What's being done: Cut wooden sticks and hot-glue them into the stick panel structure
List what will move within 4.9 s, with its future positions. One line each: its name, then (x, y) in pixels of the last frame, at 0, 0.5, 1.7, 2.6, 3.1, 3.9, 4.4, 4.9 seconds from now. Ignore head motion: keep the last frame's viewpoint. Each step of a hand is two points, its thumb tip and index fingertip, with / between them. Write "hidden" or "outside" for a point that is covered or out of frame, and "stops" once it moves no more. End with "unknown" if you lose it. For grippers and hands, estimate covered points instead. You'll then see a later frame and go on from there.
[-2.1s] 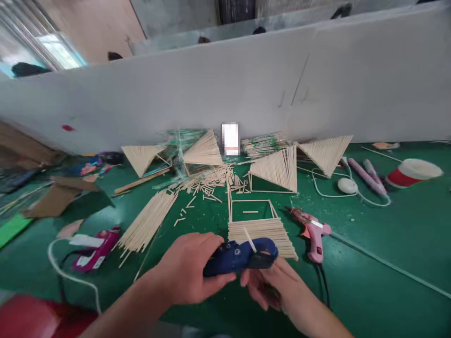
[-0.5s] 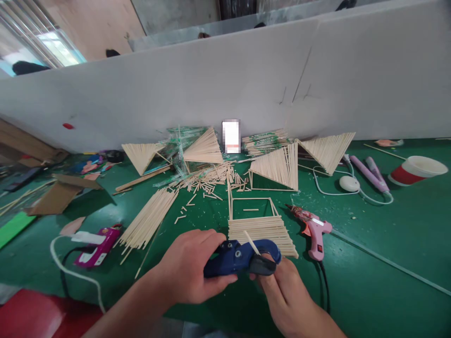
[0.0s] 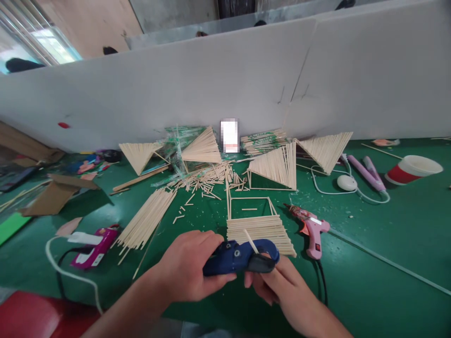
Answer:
blue cutting pliers: (236, 257) (236, 255) (236, 254) (197, 211) stops
wooden stick: (254, 246) (255, 244) (257, 242) (256, 253) (251, 253) (244, 260) (248, 257) (283, 263)
short wooden stick offcut: hidden hidden hidden hidden hidden (233, 253) (222, 224) hidden
left hand: (231, 273)/(221, 254) (231, 273)/(223, 253) (232, 269)/(220, 258) (200, 220)/(190, 207) (204, 218)/(196, 199) (232, 255)/(229, 257) (217, 226)/(215, 228) (219, 222)/(222, 220)
right hand: (256, 253)/(246, 284) (260, 262)/(255, 286) (259, 258)/(253, 280) (253, 256)/(251, 264) (251, 253)/(243, 263) (246, 262)/(244, 276) (249, 259)/(245, 270) (311, 262)/(301, 260)

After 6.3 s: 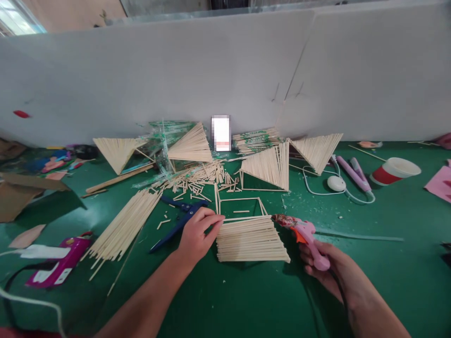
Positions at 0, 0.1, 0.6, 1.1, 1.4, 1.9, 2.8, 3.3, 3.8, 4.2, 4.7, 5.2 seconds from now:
light pink hot glue gun: (304, 234) (308, 236) (313, 229) (311, 232) (311, 231) (312, 232) (311, 230) (341, 260) (252, 263) (244, 258) stops
left hand: (219, 221)/(225, 218) (219, 221)/(225, 218) (217, 219)/(222, 216) (218, 219)/(223, 216) (219, 220)/(224, 217) (219, 222)/(225, 219) (218, 222)/(224, 217) (211, 221)/(213, 222) (213, 223)/(215, 226) stops
right hand: (308, 238)/(300, 240) (309, 229)/(297, 242) (306, 233)/(305, 250) (303, 236)/(303, 254) (305, 235)/(306, 258) (305, 235)/(305, 256) (307, 233)/(302, 251) (330, 265)/(325, 266) (238, 270)/(242, 297) (233, 265)/(238, 292) (233, 264)/(237, 287) unknown

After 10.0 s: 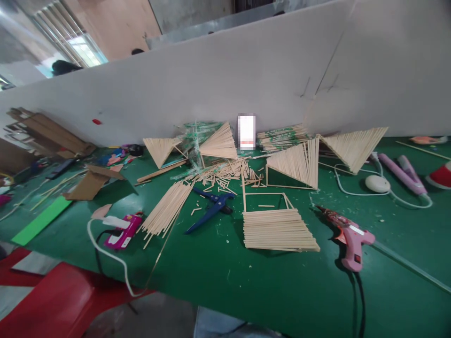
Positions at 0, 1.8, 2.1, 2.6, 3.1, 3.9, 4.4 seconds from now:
wooden stick: hidden (198, 189) (247, 195) (253, 204) (237, 217) (254, 215) (264, 215)

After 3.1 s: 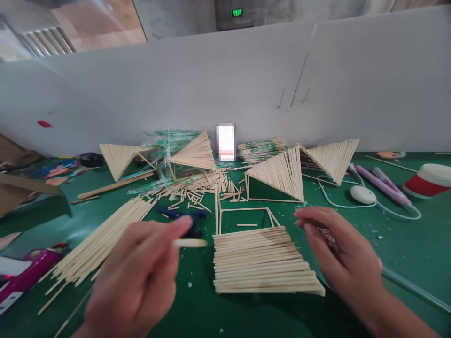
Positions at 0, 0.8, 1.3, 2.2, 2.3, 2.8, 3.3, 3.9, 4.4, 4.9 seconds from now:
wooden stick: (189, 243) (223, 238) (239, 238) (238, 240) (238, 240) (238, 241) stops
left hand: (180, 242)/(185, 219) (225, 252)/(249, 240) (220, 246)/(239, 233) (207, 239)/(219, 235) (206, 239)/(219, 236) (202, 239)/(212, 238) (204, 243)/(212, 240) (203, 244)/(211, 242) stops
right hand: (308, 228)/(297, 217) (289, 239)/(282, 231) (292, 233)/(291, 240) (291, 238)/(287, 245) (291, 239)/(288, 247) (291, 242)/(287, 248) stops

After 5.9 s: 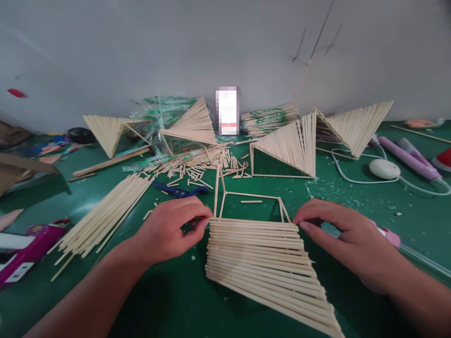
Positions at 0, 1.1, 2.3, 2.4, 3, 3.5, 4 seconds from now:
blue cutting pliers: (180, 192) (180, 192) (180, 192) (180, 192) (185, 201) (180, 176) (228, 233)
wooden stick: (241, 221) (225, 204) (254, 241) (255, 244) (286, 257) (293, 262) (282, 292)
left hand: (204, 219)/(211, 219) (192, 218)/(199, 219) (200, 244)/(210, 245) (199, 244)/(209, 245) (170, 228)/(179, 190) (162, 199)/(162, 172) (200, 255)/(203, 216)

